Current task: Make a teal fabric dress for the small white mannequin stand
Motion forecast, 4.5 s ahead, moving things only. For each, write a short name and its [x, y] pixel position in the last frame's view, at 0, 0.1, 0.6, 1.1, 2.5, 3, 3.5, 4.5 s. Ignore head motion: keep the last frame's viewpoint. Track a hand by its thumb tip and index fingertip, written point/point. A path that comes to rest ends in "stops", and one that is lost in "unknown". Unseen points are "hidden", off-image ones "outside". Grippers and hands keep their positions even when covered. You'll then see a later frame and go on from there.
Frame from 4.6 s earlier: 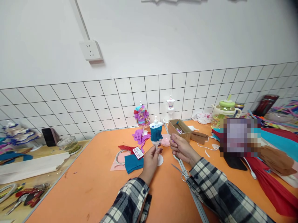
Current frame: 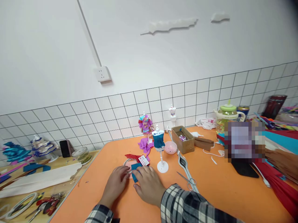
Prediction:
teal fabric piece: [136, 171] [136, 171] [137, 175] [139, 174] [159, 208] [165, 203] [162, 200] [164, 203]
pale pink sheet: [130, 167] [130, 167] [130, 167] [129, 169] [123, 172] [125, 171] stops
red fabric scrap: [133, 157] [133, 157] [133, 157] [133, 156] [135, 151] stops
left hand: [127, 174]/[130, 170] [130, 174]/[132, 171] [131, 170]/[132, 173] [129, 169]/[129, 168] [145, 180]/[148, 169] [147, 189]/[151, 184] [160, 194]/[154, 198] [160, 199]/[153, 180]
right hand: [135, 188]/[133, 174] [135, 185]/[133, 171] [142, 180]/[140, 178] [145, 180]/[139, 179] outside/[160, 219] [167, 209]/[167, 210] [166, 209]/[166, 201] [173, 203]/[171, 198]

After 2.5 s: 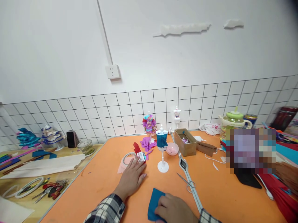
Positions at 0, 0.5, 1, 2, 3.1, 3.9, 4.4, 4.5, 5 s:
teal fabric piece: [156, 204] [163, 200] [160, 197] [162, 199] [154, 181] [157, 184] [148, 180] [149, 179] [152, 178]
small metal scissors: [187, 183] [187, 183] [187, 183] [187, 183] [186, 178] [197, 192] [199, 189] [200, 187] [163, 200]
left hand: [145, 176]/[148, 165] [148, 184]/[151, 180] [159, 190]/[153, 194] [159, 194]/[153, 176] [143, 173]/[149, 176] [143, 173]/[149, 175] [141, 174]/[144, 169] [142, 175]/[144, 168] [142, 180]/[150, 168]
right hand: [158, 219]/[157, 215] [165, 205]/[165, 206] [164, 205]/[164, 198] [172, 199]/[170, 195] [196, 185]/[192, 188] [208, 195]/[204, 196] [209, 196]/[204, 194] [201, 200]/[199, 195] [160, 206]/[161, 204]

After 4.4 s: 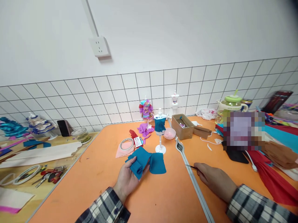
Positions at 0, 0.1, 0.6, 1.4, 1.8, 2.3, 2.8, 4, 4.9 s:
teal fabric piece: [146, 162] [147, 162] [150, 161] [151, 163] [152, 164] [153, 163] [154, 162] [151, 162] [151, 164]
small metal scissors: [193, 167] [194, 166] [160, 179] [161, 180] stops
left hand: [138, 158]/[142, 154] [139, 159]/[142, 152] [140, 163]/[148, 152] [146, 163]/[150, 156] [152, 170]/[152, 164] unknown
right hand: [202, 172]/[198, 171] [195, 176]/[194, 172] [159, 185]/[159, 182] [160, 189]/[163, 185] [162, 189]/[164, 184] [163, 186]/[165, 185] [162, 189]/[164, 185] [159, 188]/[162, 184] [161, 186]/[163, 185]

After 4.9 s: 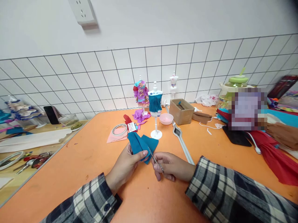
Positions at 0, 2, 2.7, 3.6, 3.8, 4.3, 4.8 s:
teal fabric piece: [142, 146] hidden [155, 145] [154, 145] [152, 145] [151, 155] [149, 167]
small metal scissors: [156, 160] [154, 161] [153, 160] [153, 161] [156, 159] [161, 166] [163, 174]
right hand: [152, 167]/[155, 168] [148, 166]/[151, 167] [147, 167]/[152, 170] [147, 167]/[153, 168] [151, 166]/[156, 167] [159, 180]/[163, 176] [171, 187]/[164, 187]

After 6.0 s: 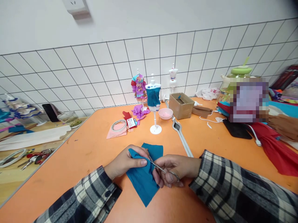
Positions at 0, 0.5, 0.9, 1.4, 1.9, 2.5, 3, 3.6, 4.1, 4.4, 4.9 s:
left hand: [147, 165]/[148, 162] [147, 164]/[148, 163] [147, 166]/[148, 163] [148, 164]/[149, 161] [150, 166]/[148, 164] [147, 160]/[146, 157] [149, 160]/[147, 159] [149, 163]/[146, 163] [144, 153]/[145, 154] [147, 161]/[149, 155] [148, 160]/[148, 162]
right hand: [167, 181]/[158, 182] [164, 179]/[157, 183] [164, 179]/[157, 183] [164, 177]/[158, 180] [163, 176]/[160, 181] [162, 173]/[163, 174] [163, 173]/[161, 176] [162, 176]/[160, 179] [162, 176]/[161, 175] stops

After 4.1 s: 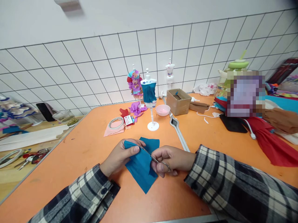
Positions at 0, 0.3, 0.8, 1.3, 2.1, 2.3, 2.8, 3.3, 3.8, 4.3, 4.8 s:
teal fabric piece: [142, 165] [144, 169] [143, 169] [144, 170] [144, 168] [145, 170] [145, 172] [146, 173] [145, 171] stops
left hand: [140, 150]/[141, 151] [143, 157]/[145, 151] [143, 156]/[145, 158] [145, 159]/[145, 158] [140, 149]/[143, 147] [143, 155]/[144, 149] [145, 159]/[144, 157] [146, 160]/[143, 158] [146, 156]/[146, 158] [146, 155]/[146, 152] [144, 153]/[145, 154]

